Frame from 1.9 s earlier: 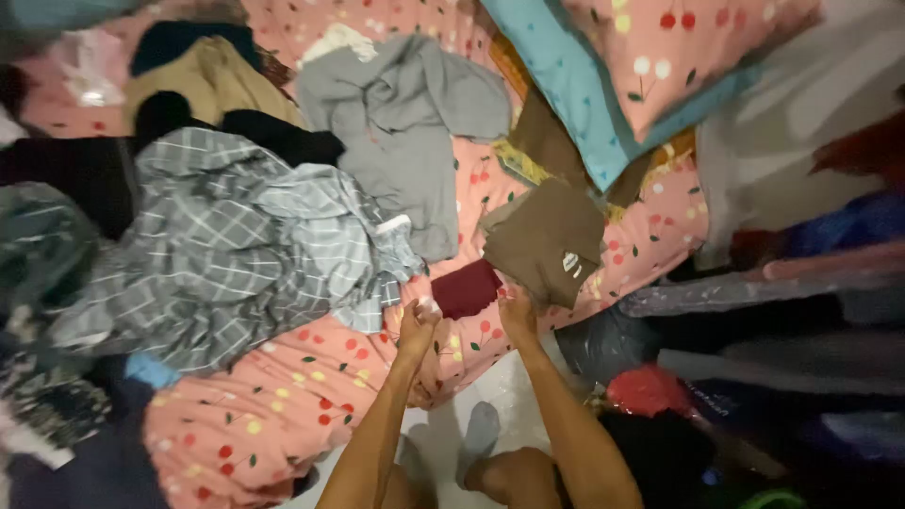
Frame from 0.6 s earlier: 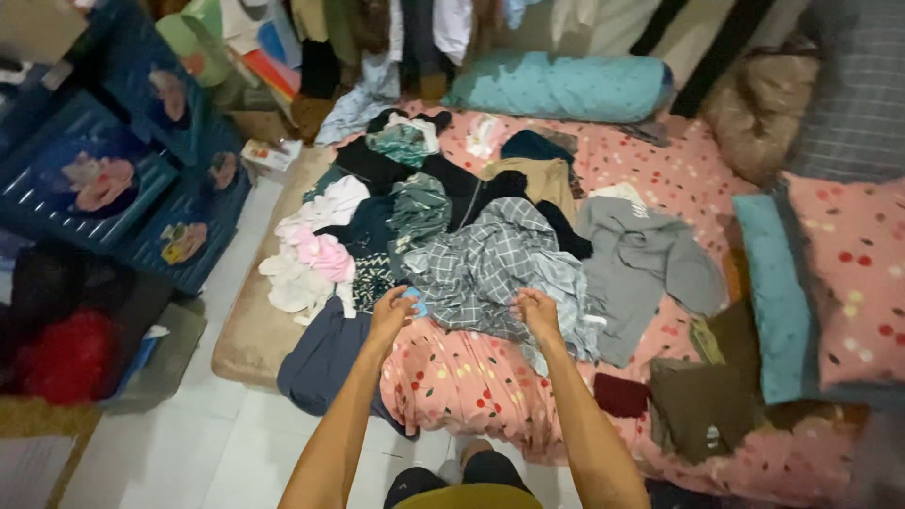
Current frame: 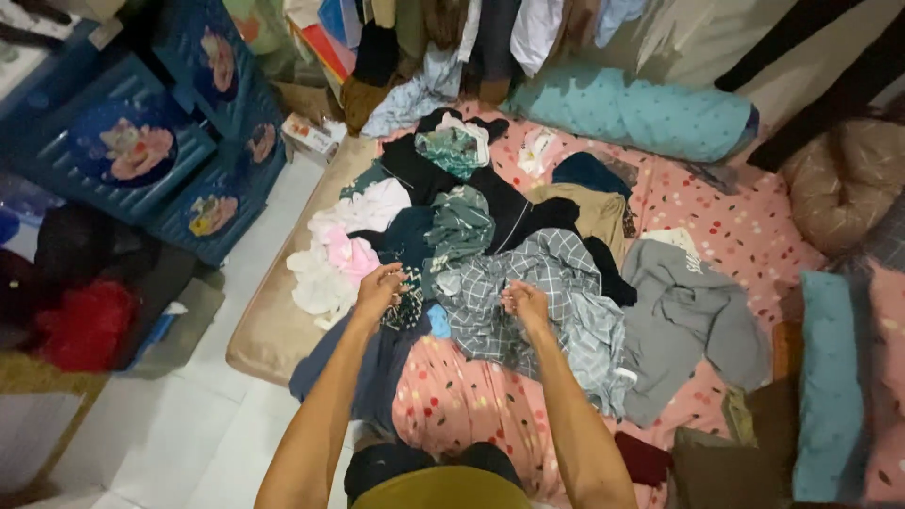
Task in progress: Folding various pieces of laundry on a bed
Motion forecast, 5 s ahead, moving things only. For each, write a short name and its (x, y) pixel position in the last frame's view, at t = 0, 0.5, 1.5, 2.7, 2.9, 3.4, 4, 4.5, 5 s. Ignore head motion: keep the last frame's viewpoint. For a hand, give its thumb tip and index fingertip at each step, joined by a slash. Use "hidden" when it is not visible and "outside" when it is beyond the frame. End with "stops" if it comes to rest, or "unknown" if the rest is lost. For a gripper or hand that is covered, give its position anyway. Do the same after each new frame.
dark green floral cloth: (460, 226) (460, 226) (460, 226) (446, 207) (446, 216) (425, 226) (393, 150) (439, 143) (451, 153)
left hand: (398, 275)/(401, 266) (370, 222)/(375, 218) (370, 223)/(379, 222) (391, 195)/(399, 187) (405, 210)/(411, 196) (404, 184)/(407, 185) (384, 39)/(397, 50) outside outside
right hand: (513, 286)/(508, 282) (478, 273)/(474, 273) (421, 274)/(438, 266) (456, 159)/(462, 156) (452, 156)/(454, 154) (419, 143)/(419, 142) (418, 190)/(442, 147) (479, 162)/(481, 157) (512, 110)/(510, 111)

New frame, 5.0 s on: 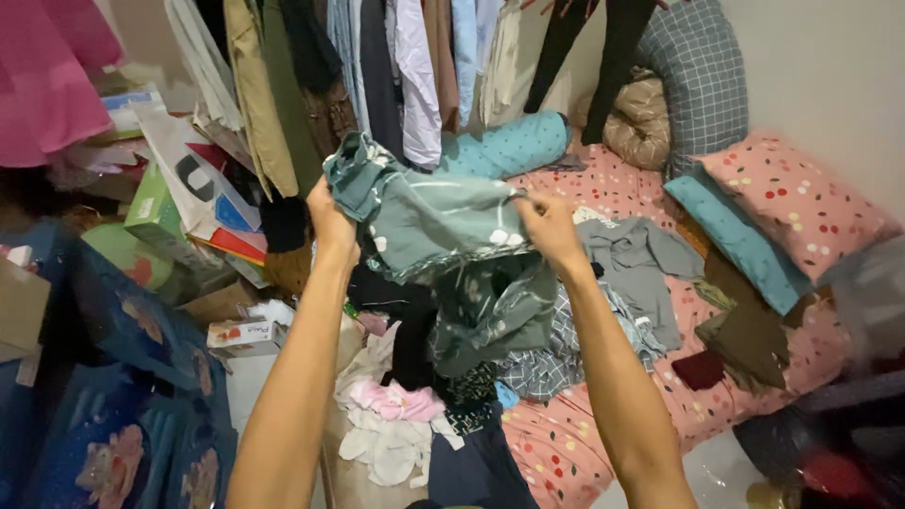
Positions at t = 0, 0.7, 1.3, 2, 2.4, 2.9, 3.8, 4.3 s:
dark green floral cloth: (460, 254) (483, 321) (427, 283) (439, 320) (438, 310) (431, 309) (433, 316) (464, 324)
left hand: (362, 169)/(361, 157) (493, 289)/(481, 270) (427, 191)/(439, 186) (454, 284)/(441, 275) (440, 244)/(446, 249) (428, 228)/(415, 208) (439, 232)/(432, 250) (474, 297)/(453, 269)
right hand: (525, 197)/(518, 199) (505, 211)/(499, 223) (452, 311)/(455, 284) (488, 213)/(483, 221) (475, 248)/(473, 238) (474, 256)/(470, 258) (458, 312)/(463, 271) (515, 233)/(507, 229)

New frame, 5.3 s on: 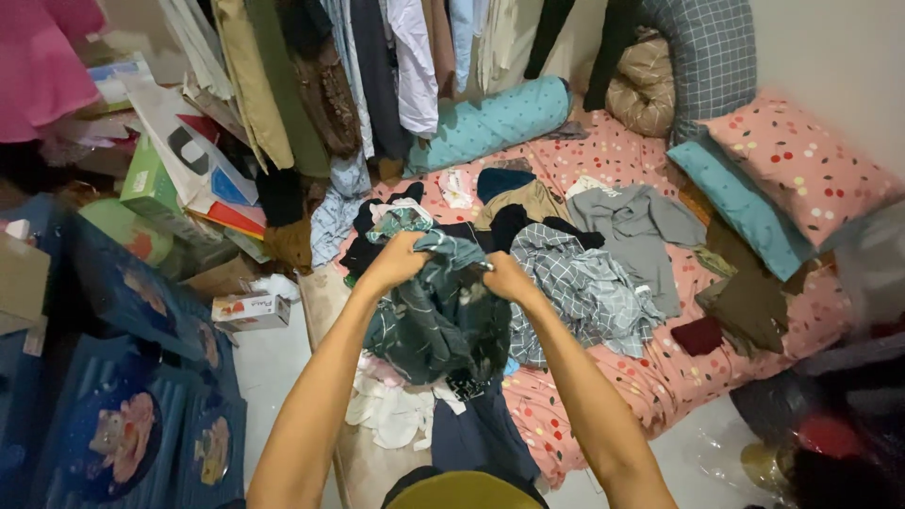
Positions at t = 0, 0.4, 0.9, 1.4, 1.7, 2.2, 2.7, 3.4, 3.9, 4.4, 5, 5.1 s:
dark green floral cloth: (441, 311) (446, 317) (445, 316) (464, 307) (475, 306) (459, 303) (440, 309) (432, 319) (441, 326) (441, 318) (418, 302) (419, 303)
left hand: (436, 252)/(433, 254) (399, 270)/(403, 261) (402, 290)/(399, 282) (419, 283)/(417, 268) (430, 265)/(432, 262) (404, 276)/(403, 270) (387, 282)/(379, 277) (405, 278)/(408, 280) (432, 311)/(446, 280) (426, 269)/(438, 258) (403, 259)/(415, 243) (396, 249)/(404, 236)
right hand: (485, 273)/(480, 268) (470, 274)/(470, 266) (491, 265)/(483, 258) (507, 249)/(496, 247) (501, 275)/(513, 266) (491, 288)/(492, 280) (461, 281)/(462, 275) (458, 309)/(465, 299) (485, 266)/(480, 258) (500, 265)/(501, 266) (470, 272)/(463, 275) (490, 251)/(483, 257)

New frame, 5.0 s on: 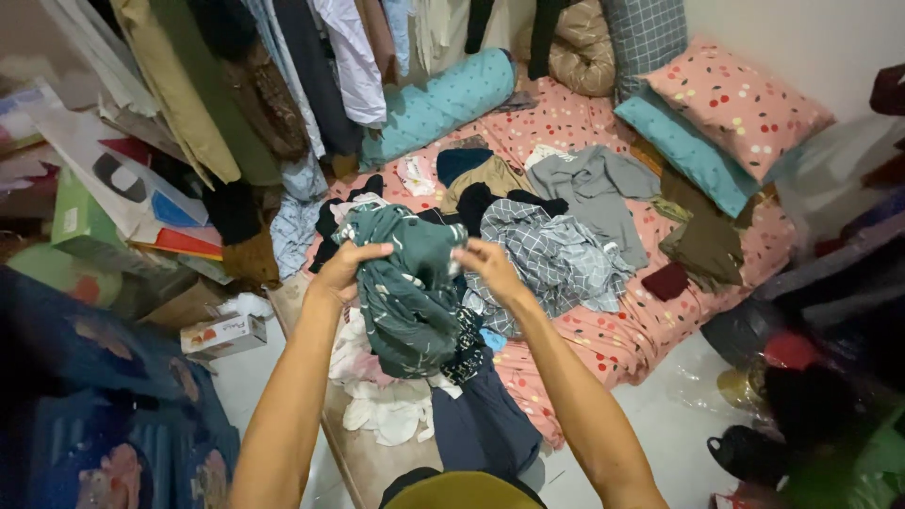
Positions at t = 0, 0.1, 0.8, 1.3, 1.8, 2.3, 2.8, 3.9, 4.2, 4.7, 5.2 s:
dark green floral cloth: (407, 290) (409, 291) (454, 312) (450, 309) (452, 313) (455, 304) (459, 314) (451, 302) (462, 314) (452, 303) (446, 304)
left hand: (388, 249)/(396, 232) (379, 240)/(384, 227) (453, 265)/(447, 264) (414, 230)/(417, 237) (411, 234)/(404, 245) (403, 234)/(398, 250) (459, 275)/(469, 268) (381, 211)/(365, 193) (459, 273)/(459, 260) (428, 201)/(434, 202) (425, 207)/(427, 209)
right hand: (455, 253)/(448, 258) (472, 230)/(465, 237) (474, 227)/(462, 213) (494, 259)/(487, 258) (486, 288)/(486, 280) (496, 235)/(495, 242) (463, 230)/(458, 240) (506, 223)/(498, 225) (500, 214)/(484, 216) (476, 232)/(470, 225) (461, 223)/(460, 234)

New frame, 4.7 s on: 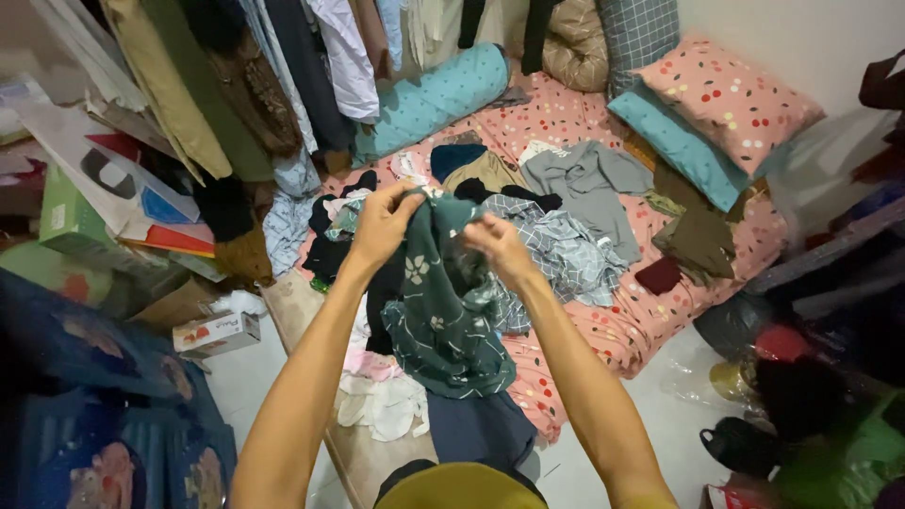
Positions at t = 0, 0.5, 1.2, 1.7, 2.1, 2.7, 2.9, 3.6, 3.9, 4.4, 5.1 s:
dark green floral cloth: (445, 300) (439, 301) (433, 287) (437, 276) (439, 286) (456, 315) (454, 315) stops
left hand: (420, 198)/(426, 199) (416, 204)/(419, 205) (371, 172)/(377, 170) (317, 179)/(327, 185) (308, 194)/(316, 202) (432, 243)/(422, 223) (463, 263)/(467, 243) (457, 262)/(470, 240) (440, 248)/(443, 251) (452, 285)/(452, 287) (446, 264)/(461, 247)
right hand: (469, 228)/(463, 221) (455, 220)/(454, 231) (474, 283)/(473, 279) (537, 242)/(536, 251) (545, 221)/(541, 234) (497, 214)/(496, 228) (487, 222)/(482, 236) (478, 236)/(477, 248) (476, 248)/(479, 261) (485, 230)/(483, 238) (464, 280)/(453, 277)

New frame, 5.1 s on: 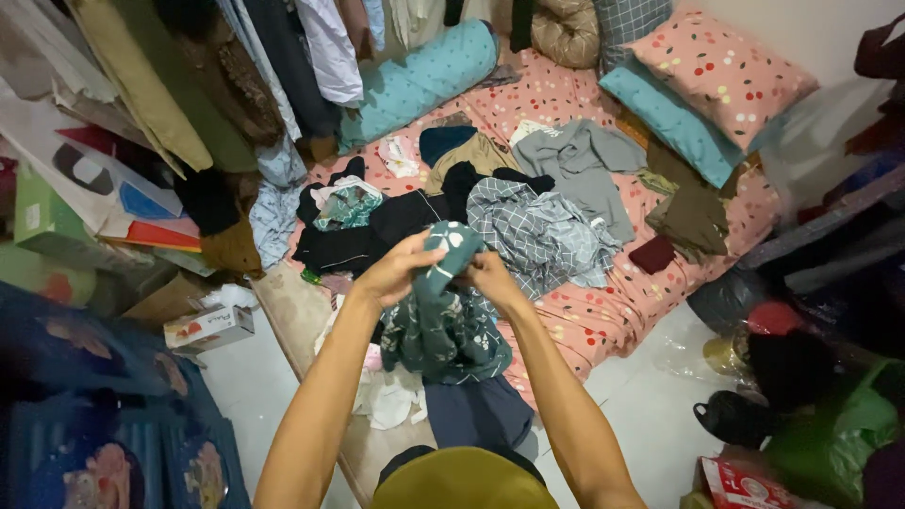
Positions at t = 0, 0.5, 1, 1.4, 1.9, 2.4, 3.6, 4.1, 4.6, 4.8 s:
dark green floral cloth: (445, 308) (443, 309) (428, 305) (432, 306) (425, 303) (427, 301) (451, 295) (454, 280) (463, 271) (463, 270)
left hand: (441, 252)/(455, 233) (430, 252)/(447, 235) (390, 228)/(396, 231) (414, 233)/(419, 232) (392, 226)/(397, 222) (387, 222)/(399, 216) (442, 185)/(456, 146) (387, 167)/(386, 157) (380, 179)/(369, 178) (381, 180)/(371, 189)
right hand: (458, 266)/(447, 263) (448, 273)/(440, 265) (551, 195)/(550, 182) (474, 252)/(466, 245) (471, 269)/(464, 284) (472, 272)/(466, 266) (457, 260)/(458, 245) (518, 205)/(517, 205) (549, 158)/(551, 156) (542, 168)/(546, 169)

